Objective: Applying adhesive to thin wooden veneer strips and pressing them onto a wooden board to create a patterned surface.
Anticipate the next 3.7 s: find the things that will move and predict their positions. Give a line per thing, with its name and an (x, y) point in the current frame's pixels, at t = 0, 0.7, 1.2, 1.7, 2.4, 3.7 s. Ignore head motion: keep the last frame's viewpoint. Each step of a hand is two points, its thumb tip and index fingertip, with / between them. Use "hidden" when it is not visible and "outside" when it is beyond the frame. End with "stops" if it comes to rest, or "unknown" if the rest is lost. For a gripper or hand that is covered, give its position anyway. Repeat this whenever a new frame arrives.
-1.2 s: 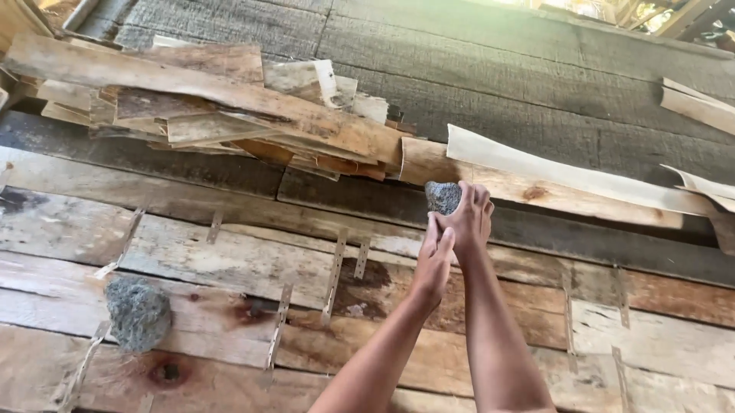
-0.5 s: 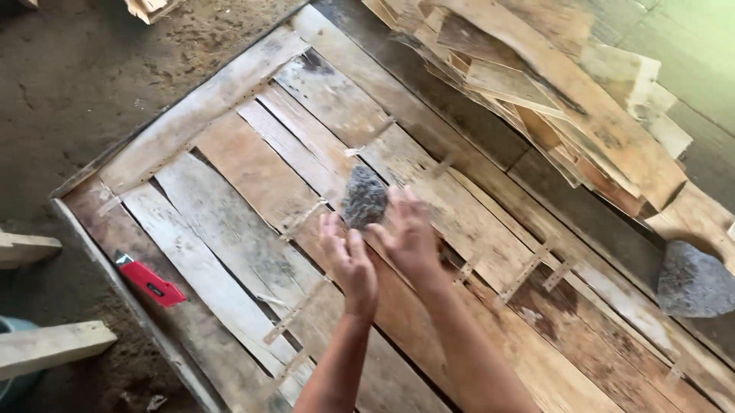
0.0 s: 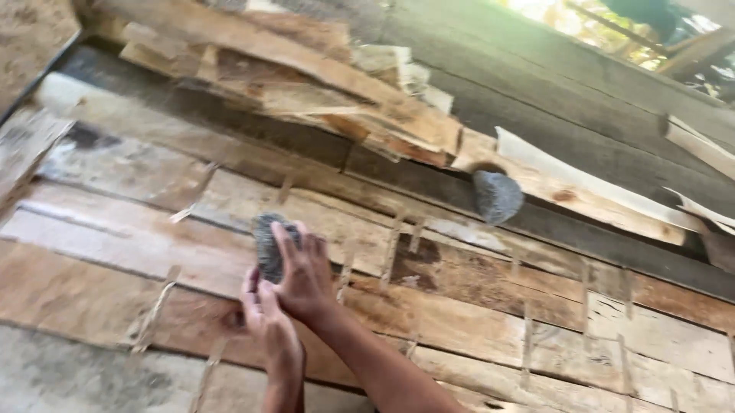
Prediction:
rough gray stone: (273, 245) (522, 185) hidden hidden (515, 192) (515, 192)
red utility knife: outside outside outside outside (281, 245) (449, 197)
left hand: (266, 286)/(257, 268) (492, 277)/(481, 258) (178, 400)/(179, 375) outside (279, 342)/(285, 318) outside
right hand: (261, 275)/(278, 225) (489, 200)/(521, 180) outside/(247, 397) outside (306, 264)/(310, 242) outside

